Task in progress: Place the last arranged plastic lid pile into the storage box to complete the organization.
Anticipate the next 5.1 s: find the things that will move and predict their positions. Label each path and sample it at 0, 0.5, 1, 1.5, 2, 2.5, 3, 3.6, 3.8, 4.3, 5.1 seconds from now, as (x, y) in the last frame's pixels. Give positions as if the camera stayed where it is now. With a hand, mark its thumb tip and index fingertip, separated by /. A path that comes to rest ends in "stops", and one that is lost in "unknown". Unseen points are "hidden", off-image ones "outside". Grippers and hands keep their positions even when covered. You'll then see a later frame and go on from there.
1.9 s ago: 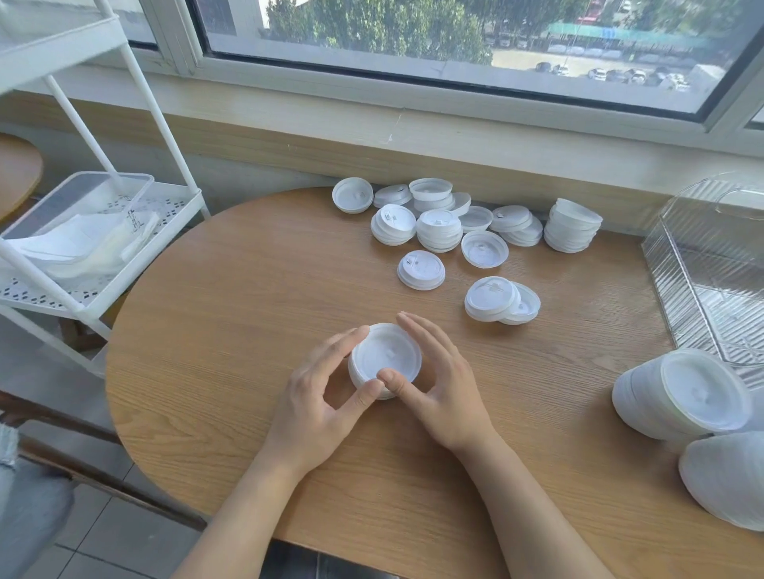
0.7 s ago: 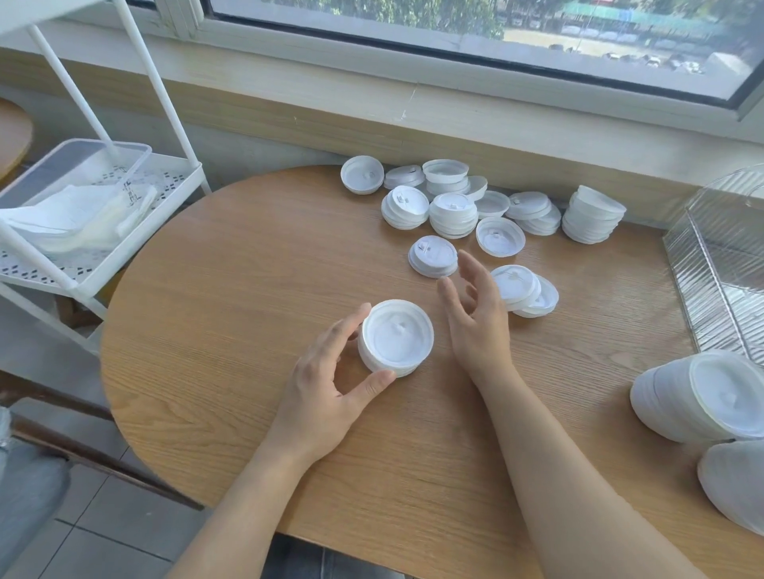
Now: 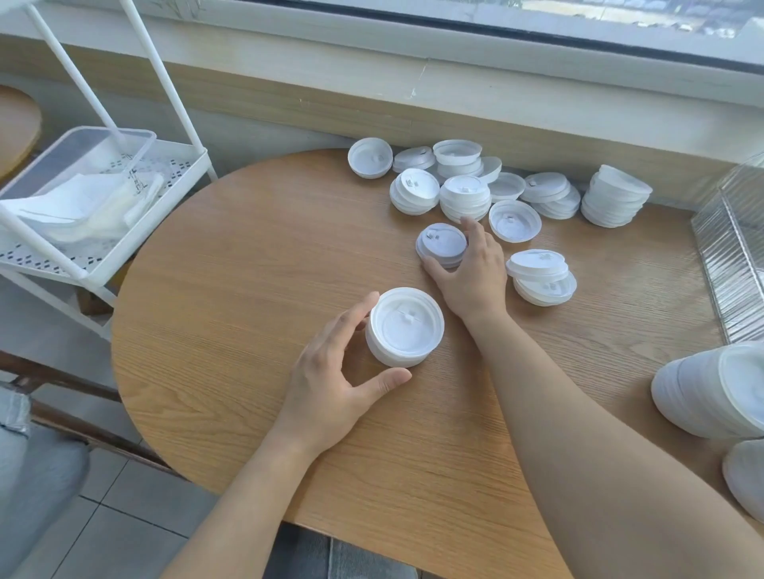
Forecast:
stack of white plastic lids: (405, 328) (405, 329) (403, 337) (403, 337) (396, 340) (397, 340) (401, 341) (400, 343) (402, 342) (404, 341) (442, 317)
small bunch of white lids: (442, 245) (450, 288) (468, 337) (473, 337) (449, 321) (445, 308) (407, 330) (404, 332) (405, 331) (409, 331) hidden
left hand: (409, 375)/(375, 297) (410, 374)/(377, 299) (409, 376)/(378, 300) (408, 376)/(376, 301) (408, 377)/(378, 300) (409, 375)/(377, 301) (409, 374)/(377, 301) (391, 355)/(378, 295) (386, 350)/(379, 298) (389, 355)/(378, 301) (449, 340)/(425, 279)
right hand: (425, 255)/(465, 218) (433, 305)/(486, 253) (446, 357)/(503, 286) (445, 357)/(518, 272) (412, 339)/(469, 248) (404, 324)/(461, 235) (398, 364)/(451, 271) (405, 357)/(441, 287) (410, 352)/(443, 287) (404, 358)/(434, 297) (521, 297)/(582, 260)

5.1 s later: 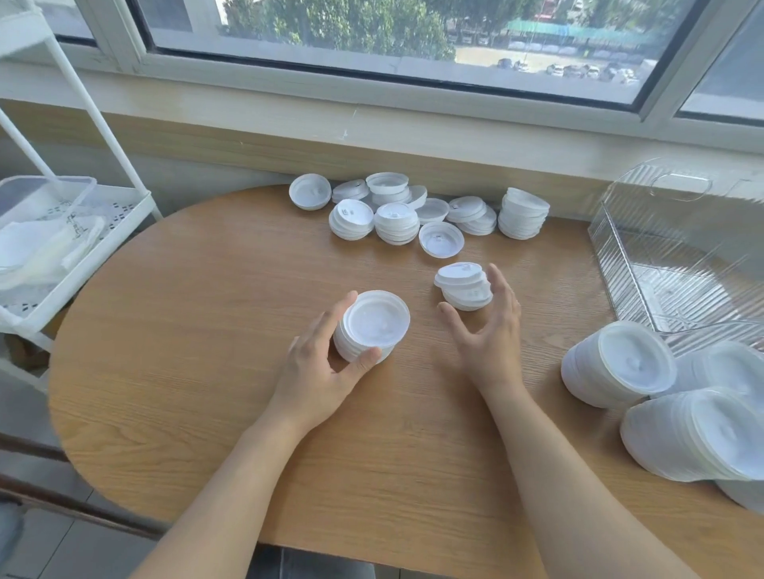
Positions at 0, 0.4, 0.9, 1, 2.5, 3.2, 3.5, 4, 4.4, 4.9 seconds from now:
stack of white plastic lids: (371, 327) (394, 306) (392, 308) (391, 307) (387, 315) (389, 308) (388, 311) (388, 315) (390, 313) (392, 310)
small bunch of white lids: (460, 277) (460, 276) (462, 274) (461, 275) (397, 295) (395, 296) (391, 302) (389, 307) (393, 304) hidden
white plastic cup lid: (468, 295) (468, 291) (473, 291) (468, 293) (456, 281) stops
left hand: (378, 347)/(356, 295) (413, 325)/(377, 269) (417, 329)/(381, 274) (416, 327)/(379, 274) (407, 332)/(379, 275) (410, 328)/(378, 272) (385, 310)/(379, 266) (361, 307)/(374, 279) (373, 301)/(377, 275) (414, 329)/(379, 272)
right hand: (443, 304)/(490, 267) (440, 284)/(495, 249) (444, 283)/(498, 246) (442, 289)/(497, 246) (372, 320)/(406, 242) (389, 302)/(417, 255) (401, 306)/(409, 272) (385, 315)/(400, 278) (413, 303)/(435, 264) (433, 301)/(476, 264)

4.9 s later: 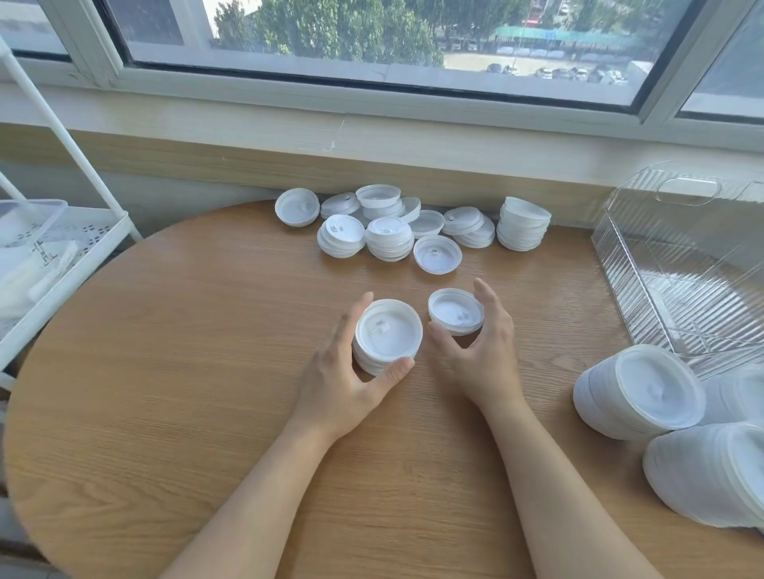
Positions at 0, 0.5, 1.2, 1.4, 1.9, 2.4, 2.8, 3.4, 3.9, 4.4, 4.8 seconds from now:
white plastic cup lid: (456, 309) (456, 313) (458, 308) (429, 320) (390, 327) (391, 332) (392, 330) hidden hidden hidden hidden
white plastic cup lid: (455, 327) (457, 331) (453, 323) (454, 321) (456, 316) (456, 316) (456, 315) (413, 304) (386, 329) (384, 333) (386, 335)
left hand: (412, 360)/(371, 296) (408, 360)/(371, 298) (410, 361)/(373, 296) (418, 373)/(370, 293) (411, 379)/(369, 297) (404, 350)/(379, 298) (408, 353)/(380, 299) (420, 373)/(378, 296) (414, 378)/(371, 292) (403, 354)/(378, 295) (409, 359)/(378, 299)
right hand: (431, 323)/(476, 282) (433, 322)/(482, 281) (442, 325)/(502, 275) (412, 346)/(472, 284) (377, 354)/(426, 282) (437, 321)/(480, 277) (434, 327)/(481, 284) (398, 335)/(446, 269) (378, 349)/(413, 282) (421, 323)/(409, 293) (417, 330)/(405, 301)

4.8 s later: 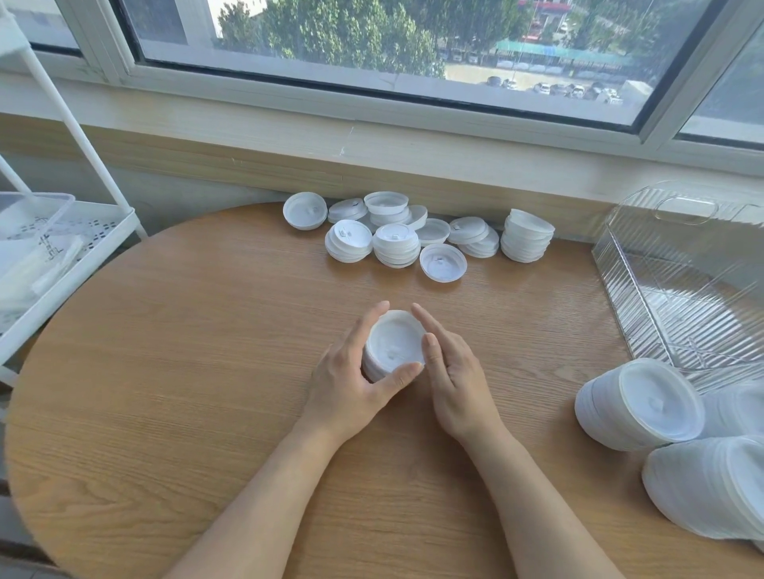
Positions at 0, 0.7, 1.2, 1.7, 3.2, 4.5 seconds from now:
stack of white plastic lids: (395, 349) (383, 338) (386, 332) (387, 332) (390, 332) (369, 323)
white plastic cup lid: (398, 341) (385, 331) (391, 323) (392, 321) hidden hidden
white plastic cup lid: (443, 263) (443, 263) (443, 263) (446, 262) (397, 323) (374, 315)
left hand: (418, 365)/(387, 305) (411, 359)/(367, 295) (411, 353)/(361, 290) (421, 358)/(364, 289) (417, 355)/(364, 287) (390, 341)/(344, 292)
right hand: (425, 337)/(413, 307) (445, 308)/(449, 286) (425, 286)/(472, 248) (428, 275)/(473, 237) (420, 318)/(420, 285) (429, 301)/(444, 277)

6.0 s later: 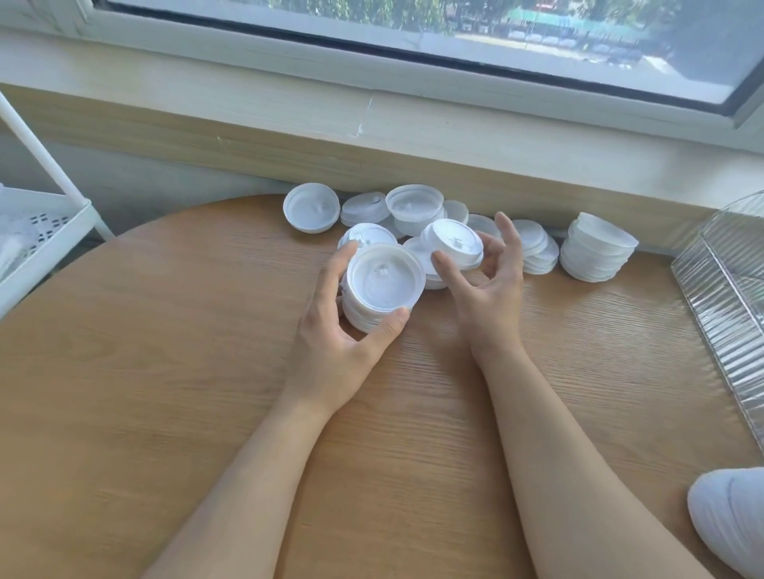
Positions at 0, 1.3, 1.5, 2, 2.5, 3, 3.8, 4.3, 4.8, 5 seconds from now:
stack of white plastic lids: (381, 290) (385, 280) (385, 279) (381, 280) (386, 283) (393, 282) (398, 277) (397, 278) (395, 278) (392, 283)
small bunch of white lids: (454, 242) (462, 223) (444, 226) (414, 237) (420, 250) (400, 262) (403, 263) (401, 264) (397, 263) hidden
white plastic cup lid: (424, 260) (424, 260) (424, 260) (424, 260) (424, 260) (424, 260) (424, 260) (452, 232) (426, 223) (404, 236)
left hand: (403, 310)/(360, 246) (409, 305)/(365, 240) (413, 303)/(367, 239) (407, 293)/(363, 235) (422, 314)/(366, 231) (406, 292)/(370, 233) (414, 303)/(376, 235) stops
right hand: (436, 254)/(496, 217) (465, 257)/(512, 209) (446, 261)/(461, 236) (435, 271)/(424, 255) (450, 264)/(452, 233) (436, 273)/(439, 241) (450, 280)/(447, 265) (459, 267)/(460, 265) (458, 257)/(447, 258) (438, 268)/(428, 270)

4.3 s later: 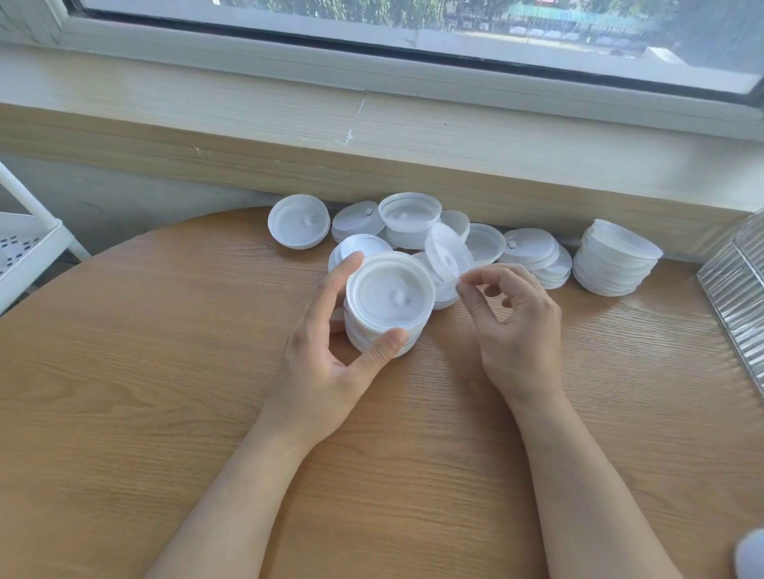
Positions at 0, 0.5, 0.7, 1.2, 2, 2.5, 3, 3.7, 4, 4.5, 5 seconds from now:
stack of white plastic lids: (388, 304) (385, 305) (382, 310) (383, 307) (386, 307) (374, 308) stops
white plastic cup lid: (449, 253) (416, 249) (389, 265) (386, 283) (391, 290) (379, 292) (376, 290) (366, 290) hidden hidden hidden
white plastic cup lid: (439, 288) (439, 288) (439, 288) (439, 288) (439, 288) (439, 288) (447, 269) (398, 244) (359, 270) (365, 282) (369, 286)
left hand: (403, 332)/(363, 258) (406, 335)/(360, 256) (405, 331)/(360, 257) (401, 331)/(357, 253) (375, 310)/(361, 259) (384, 312)/(355, 257) (395, 323)/(350, 254) (402, 328)/(352, 249) (399, 324)/(350, 246) (377, 308)/(352, 246) (391, 317)/(355, 251)
right hand: (459, 287)/(461, 285) (458, 279)/(446, 280) (434, 292)/(424, 295) (434, 307)/(419, 306) (430, 294)/(422, 264) (440, 305)/(444, 285) (447, 296)/(448, 296) (443, 285)/(430, 284) (416, 301)/(406, 304) (438, 291)/(437, 246) (434, 291)/(419, 257)

